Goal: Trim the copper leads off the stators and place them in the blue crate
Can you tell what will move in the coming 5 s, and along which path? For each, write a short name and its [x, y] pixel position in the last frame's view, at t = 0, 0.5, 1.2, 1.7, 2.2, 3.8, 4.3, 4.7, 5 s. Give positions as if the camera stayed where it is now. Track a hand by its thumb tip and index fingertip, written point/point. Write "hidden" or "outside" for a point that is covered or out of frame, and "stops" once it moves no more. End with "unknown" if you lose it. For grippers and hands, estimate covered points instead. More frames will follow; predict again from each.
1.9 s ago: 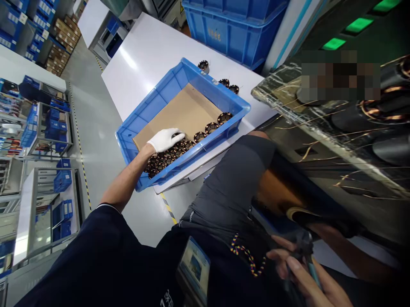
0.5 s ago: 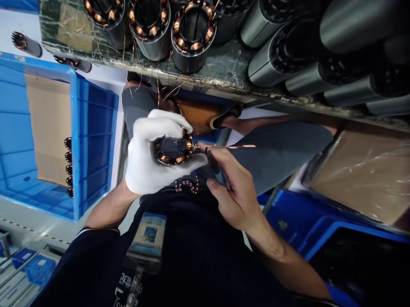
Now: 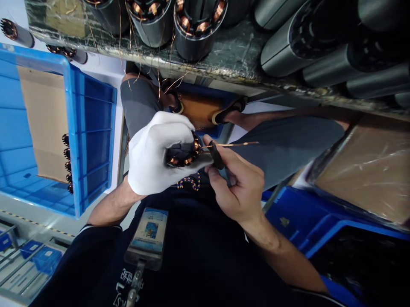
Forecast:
teal-handled wire cutters: [218, 159] [210, 139] [243, 183] [239, 180] [237, 176] hidden [206, 156] [211, 164] [211, 159]
copper-wound stator: [183, 152] [200, 165] [202, 159] [202, 164] [210, 167] [65, 127] hidden hidden hidden
copper-wound stator: [109, 13] [109, 13] [109, 13] [109, 13] [109, 13] [109, 13] [109, 13] [66, 6] [160, 145]
left hand: [215, 163]/[194, 148] [210, 178]/[211, 155] [215, 182]/[218, 167] [214, 180]/[209, 167] [216, 179]/[213, 167] [67, 121]/[68, 117] [87, 56]/outside [97, 30]/[103, 31] [203, 159]/[164, 131]
right hand: [207, 166]/[197, 142] [204, 159]/[196, 155] [246, 186]/[227, 156] [247, 186]/[220, 159] [241, 181]/[218, 153] unknown

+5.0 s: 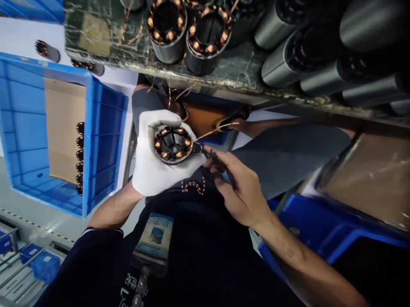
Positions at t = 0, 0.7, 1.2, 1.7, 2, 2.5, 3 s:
teal-handled wire cutters: [218, 162] [231, 171] [224, 143] [264, 148] [249, 179] [246, 185] [243, 188]
copper-wound stator: [173, 145] [194, 166] [191, 156] [218, 164] [210, 162] [209, 166] [218, 179]
left hand: [212, 158]/[177, 133] [216, 177]/[210, 149] [213, 164]/[207, 136] [216, 187]/[213, 165] [224, 189]/[227, 168] [218, 182]/[212, 170] [222, 190]/[217, 179]
right hand: [216, 177]/[203, 149] [222, 185]/[209, 161] [210, 155]/[200, 151] [211, 184]/[226, 157] [239, 185]/[222, 155] [251, 190]/[223, 160] [244, 190]/[222, 165]

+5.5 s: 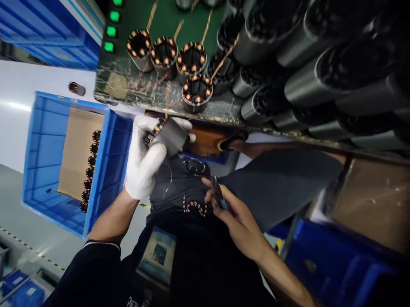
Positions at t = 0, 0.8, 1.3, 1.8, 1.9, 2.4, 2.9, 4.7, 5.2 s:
teal-handled wire cutters: [218, 193] [219, 184] [214, 176] [224, 162] [240, 163] [242, 194] [239, 206] hidden hidden
copper-wound stator: [168, 137] [189, 178] [187, 168] [206, 186] [214, 180] [206, 182] [208, 186] [62, 119] [90, 123]
left hand: [167, 145]/[168, 132] [208, 189]/[202, 163] [206, 174]/[193, 157] [215, 214]/[213, 179] [203, 199]/[193, 166] [220, 208]/[222, 183] [223, 207]/[214, 191] [83, 124]/[67, 112] [96, 118]/[97, 121]
right hand: [212, 204]/[202, 180] [211, 192]/[201, 168] [201, 178]/[196, 165] [207, 188]/[208, 174] [212, 193]/[215, 168] [229, 203]/[216, 174] [246, 212]/[223, 183] unknown

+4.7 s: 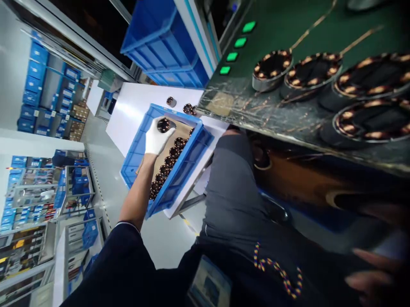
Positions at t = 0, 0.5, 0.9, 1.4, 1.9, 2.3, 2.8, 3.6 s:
teal-handled wire cutters: hidden hidden hidden outside [405, 300] [400, 289] outside outside
copper-wound stator: [164, 125] [178, 131] hidden hidden hidden hidden hidden hidden
copper-wound stator: [372, 125] [372, 125] [372, 125] [339, 203] [321, 220] [309, 231] [316, 246] [327, 269]
left hand: [175, 131]/[167, 120] [184, 128]/[182, 129] [330, 147]/[319, 111] outside/[358, 215] unknown

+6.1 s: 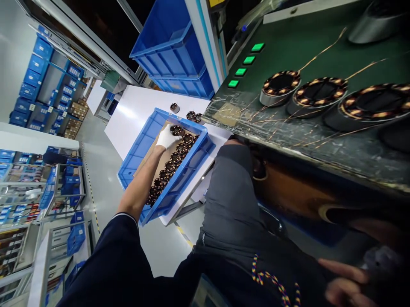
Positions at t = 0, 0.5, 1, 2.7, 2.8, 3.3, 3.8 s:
copper-wound stator: [280, 88] [280, 88] hidden [374, 297] [360, 295] [348, 275] [340, 275]
left hand: [181, 137]/[177, 128] [240, 112]/[245, 84] unknown

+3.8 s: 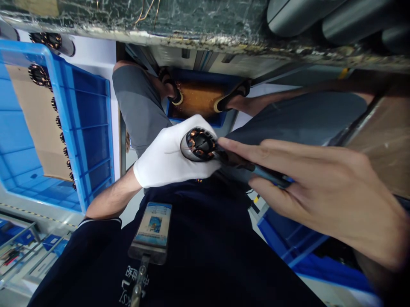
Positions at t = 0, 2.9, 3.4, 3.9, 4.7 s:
teal-handled wire cutters: [247, 164] [218, 161] [211, 147] [217, 148] [270, 116]
copper-wound stator: [199, 145] [42, 97] stops
copper-wound stator: hidden outside [160, 137] [186, 139] [220, 141]
left hand: [216, 162]/[212, 146] outside [196, 145]/[166, 120] unknown
right hand: [253, 171]/[223, 139] [213, 173]/[196, 152] [207, 165]/[192, 124] [199, 154]/[188, 136] [206, 170]/[229, 130]

